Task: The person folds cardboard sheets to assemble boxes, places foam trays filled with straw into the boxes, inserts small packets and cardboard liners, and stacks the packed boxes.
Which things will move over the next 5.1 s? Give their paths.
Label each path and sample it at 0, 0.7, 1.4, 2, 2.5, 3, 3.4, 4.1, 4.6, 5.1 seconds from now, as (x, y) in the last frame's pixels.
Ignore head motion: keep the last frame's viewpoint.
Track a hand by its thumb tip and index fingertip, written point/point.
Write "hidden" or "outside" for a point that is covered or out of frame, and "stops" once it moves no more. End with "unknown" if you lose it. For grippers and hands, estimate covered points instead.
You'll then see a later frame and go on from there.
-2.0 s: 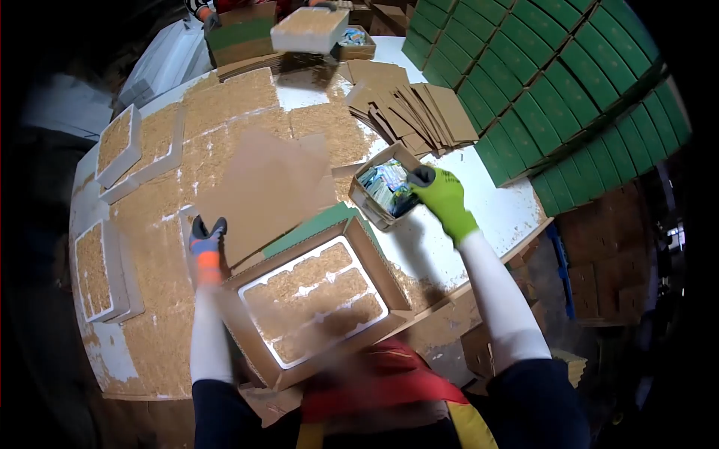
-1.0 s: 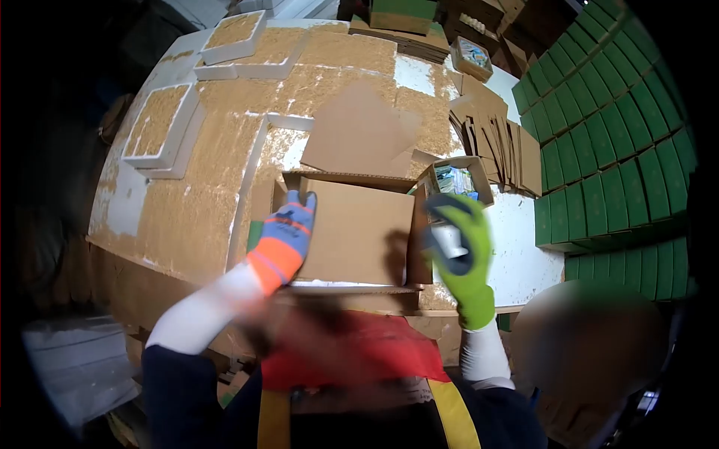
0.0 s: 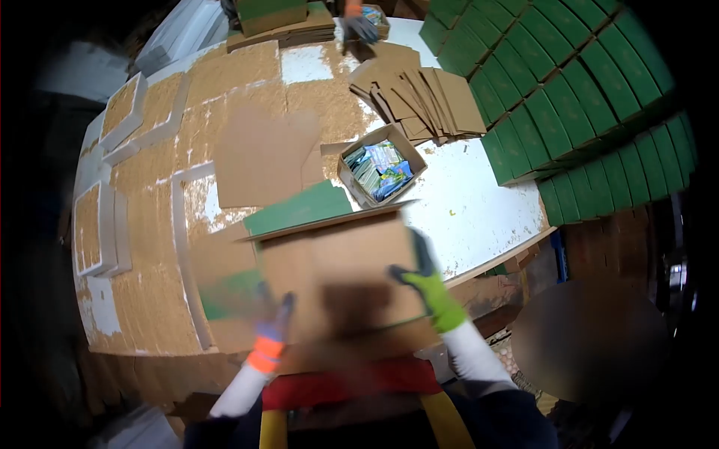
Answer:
green and brown cardboard box: (335, 281) (444, 242) stops
green and brown cardboard box: (286, 219) (271, 275) (216, 280) (246, 272) (237, 284) (249, 288) (275, 270) (270, 295) (265, 294) (264, 285)
foam tray of straw: (326, 118) (326, 118) (326, 118) (326, 118) (326, 118) (326, 118) (326, 118) (326, 118) (327, 108) (261, 96)
cardboard liner sheet: (337, 269) (468, 226) stops
left hand: (286, 299)/(271, 284) (224, 319)/(197, 314) (169, 313)/(154, 282) (219, 423)/(210, 393) (227, 293)/(227, 269) (222, 306)/(181, 288) (227, 326)/(188, 301) (219, 325)/(212, 327) (217, 329)/(210, 325) (218, 306)/(190, 290)
right hand: (398, 269)/(408, 230) (439, 270)/(441, 249) (293, 284)/(289, 236) (220, 235)/(215, 210) (307, 368)/(265, 323) (250, 234)/(230, 180) (349, 198)/(351, 233) (346, 108)/(360, 95) (335, 99)/(353, 98) (298, 52)/(297, 55)

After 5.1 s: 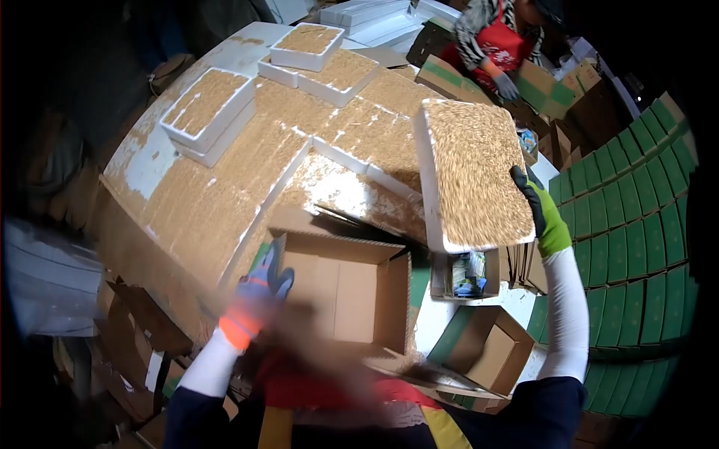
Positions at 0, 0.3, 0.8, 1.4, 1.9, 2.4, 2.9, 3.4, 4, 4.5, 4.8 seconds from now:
green and brown cardboard box: (343, 294) (315, 294) (327, 298) (331, 302) (331, 302) (331, 302) (331, 302) (327, 297) (467, 321) (505, 359) (510, 358)
foam tray of straw: (474, 174) (370, 273) (314, 299) (322, 296) (333, 302) (333, 302) hidden hidden hidden hidden hidden
cardboard liner sheet: (392, 182) (392, 182) (392, 182) (392, 182) (375, 234) (374, 143) (338, 289) (326, 299) (470, 326) (512, 363) (520, 367)
small printed packet: hidden hidden hidden hidden hidden (475, 269) (452, 322) hidden hidden hidden hidden
left hand: (290, 278)/(272, 244) (280, 256)/(272, 230) (271, 261)/(275, 238) (272, 235)/(281, 214) (390, 247)/(375, 195) (356, 149)/(366, 131) (331, 338)/(362, 328) (285, 305)/(292, 277) (410, 308)/(418, 308) (484, 341)/(468, 327) (456, 339)/(451, 323)
right hand: (518, 171)/(505, 162) (423, 240)/(411, 204) (326, 276)/(332, 248) (330, 297)/(345, 267) (478, 279)/(487, 269) (482, 262)/(489, 265) (447, 321)/(454, 310) (356, 322)/(373, 303) (528, 385)/(540, 370) (505, 398)/(503, 382) (501, 407)/(496, 390)

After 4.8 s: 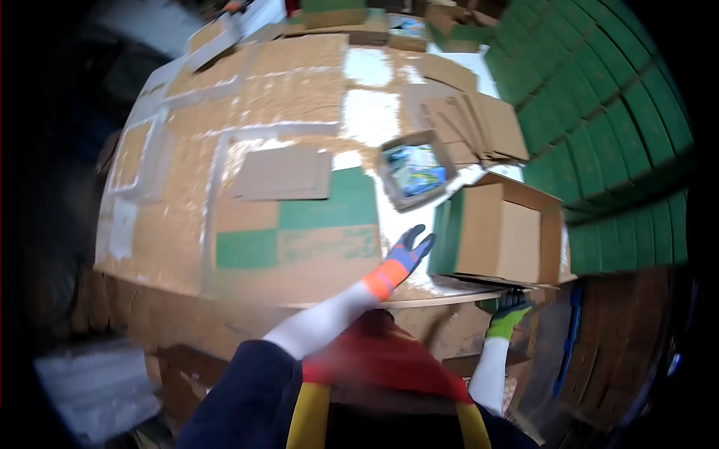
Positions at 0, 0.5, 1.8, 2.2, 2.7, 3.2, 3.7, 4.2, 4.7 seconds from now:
green and brown cardboard box: (298, 236) (297, 246) (285, 213) (274, 209) (295, 219) (301, 223) (300, 237) (303, 234) (307, 237)
foam tray of straw: hidden (182, 251) (182, 251) (182, 251) (182, 251) (182, 251) (182, 251) (176, 255) (186, 228)
left hand: (425, 238)/(417, 225) (236, 300)/(209, 269) (239, 251)/(242, 226) (204, 219)/(222, 203) (233, 225)/(219, 228) (212, 251)/(213, 238) (188, 280)/(190, 305) (166, 276)/(175, 274) (132, 262)/(152, 249)
right hand: (531, 298)/(519, 282) (364, 274)/(395, 253) (211, 180)/(202, 148) (271, 259)/(279, 231) (281, 189)/(314, 142) (353, 284)/(360, 243) (312, 221)/(325, 174) (337, 201)/(338, 175) (337, 195)/(339, 173)

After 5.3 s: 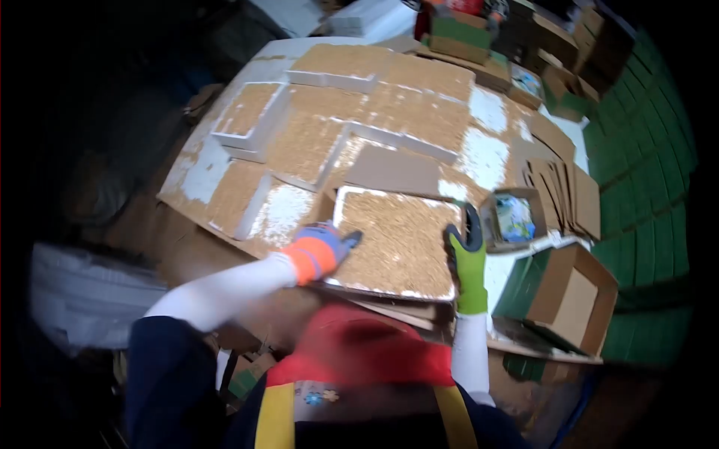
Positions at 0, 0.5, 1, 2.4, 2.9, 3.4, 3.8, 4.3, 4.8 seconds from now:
green and brown cardboard box: (393, 256) (393, 252) (384, 263) (386, 247) (428, 233) (593, 309) (591, 297) stops
green and brown cardboard box: (304, 229) (304, 229) (304, 229) (304, 229) (304, 229) (304, 229) (304, 229) (372, 242) (380, 198)
foam tray of straw: (395, 244) (390, 254) (385, 261) hidden hidden hidden hidden hidden hidden
cardboard liner sheet: (393, 171) (393, 171) (400, 175) (372, 247) (424, 243) (601, 314) stops
left hand: (366, 244)/(332, 236) (365, 275)/(357, 242) (373, 202)/(383, 173) (335, 258)/(335, 237) (369, 227)/(386, 230) (570, 304)/(543, 260) (455, 263)/(453, 236) (295, 262)/(300, 220) (372, 229)/(376, 208)
right hand: (451, 228)/(463, 209) (467, 229)/(473, 216) (516, 215)/(530, 213) (421, 268)/(430, 248) (489, 274)/(494, 250) (589, 362)/(585, 352) (553, 364)/(555, 353) (445, 282)/(473, 267) (427, 183)/(446, 165)

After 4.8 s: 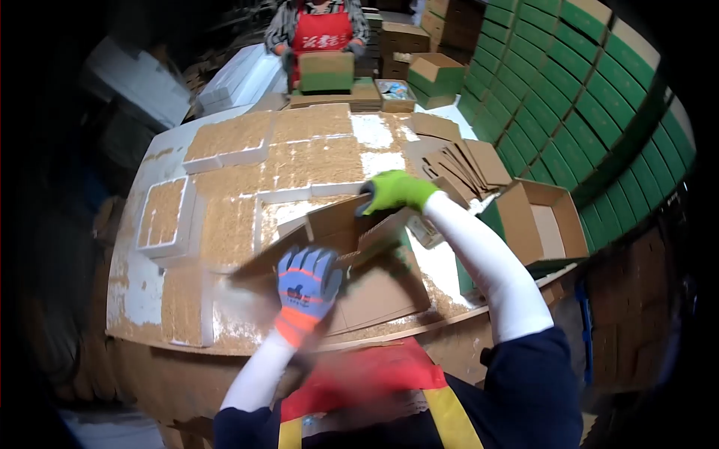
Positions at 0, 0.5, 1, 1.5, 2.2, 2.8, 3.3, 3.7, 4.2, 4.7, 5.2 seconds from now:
green and brown cardboard box: (326, 247) (346, 262) (340, 252) (341, 267) (338, 275) (341, 275) (348, 273) (350, 285) (347, 292) (346, 272) (344, 276)
foam tray of straw: (185, 305) (185, 305) (185, 305) (185, 305) (185, 305) (183, 306) (199, 313) (307, 245) (339, 260) (347, 271) (346, 281)
left hand: (337, 274)/(334, 254) (328, 276)/(337, 256) (326, 266)/(327, 244) (315, 265)/(280, 269) (300, 275)/(285, 268) (168, 327)/(177, 325) (180, 345)/(190, 328) (249, 266)/(261, 254) (294, 260)/(294, 268) (335, 309)/(297, 268) (353, 252)/(351, 227)
right hand: (359, 216)/(365, 194) (324, 214)/(318, 186) (366, 281)/(359, 261) (384, 219)/(395, 210) (390, 249)/(395, 210) (376, 245)/(383, 210) (381, 239)/(385, 209) (386, 231)/(386, 211) (397, 228)/(392, 214) (387, 236)/(387, 217) (430, 202)/(438, 199)

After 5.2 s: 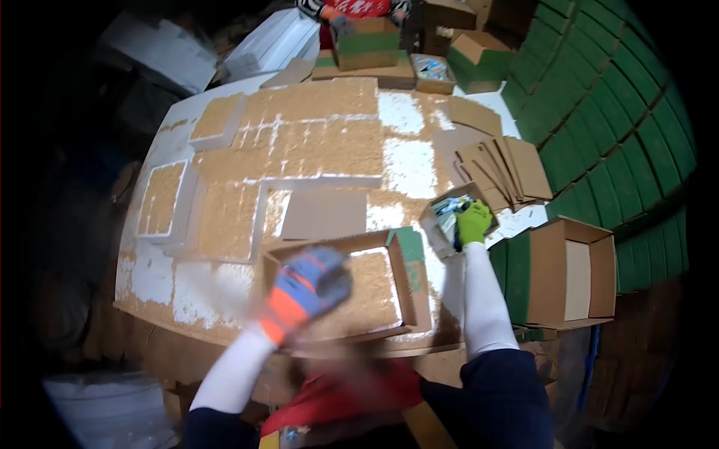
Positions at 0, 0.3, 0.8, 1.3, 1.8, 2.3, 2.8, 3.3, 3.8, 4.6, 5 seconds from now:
green and brown cardboard box: (337, 290) (337, 290) (337, 290) (337, 290) (327, 293) (498, 234) (592, 265) (587, 278) stops
green and brown cardboard box: (410, 264) (410, 264) (410, 264) (410, 264) (410, 264) (410, 264) (410, 264) (343, 289) (279, 301) (314, 273) (281, 286)
cardboard liner sheet: (325, 214) (324, 216) (292, 202) (345, 296) (334, 295) (484, 222) (595, 270) (613, 273) hidden hidden hidden
small printed packet: (462, 210) (452, 201) (316, 295) hidden hidden hidden hidden hidden hidden hidden hidden
left hand: (343, 284)/(342, 255) (287, 220)/(266, 206) (215, 220)/(227, 209) (260, 313)/(255, 294) (314, 320)/(302, 288) (410, 247)/(445, 252) (542, 253)/(509, 237) (288, 309)/(259, 305) (236, 311)/(228, 278) (259, 303)/(252, 275) (295, 291)/(297, 268)
right hand: (455, 210)/(466, 207) (450, 217)/(456, 207) (357, 268)/(376, 218) (367, 336)/(360, 322) (377, 287)/(400, 260) (627, 335)/(645, 315) (600, 304)/(600, 294) (463, 331)/(469, 320) (365, 300)/(377, 271) (297, 231)/(300, 212) (345, 366)/(334, 316)

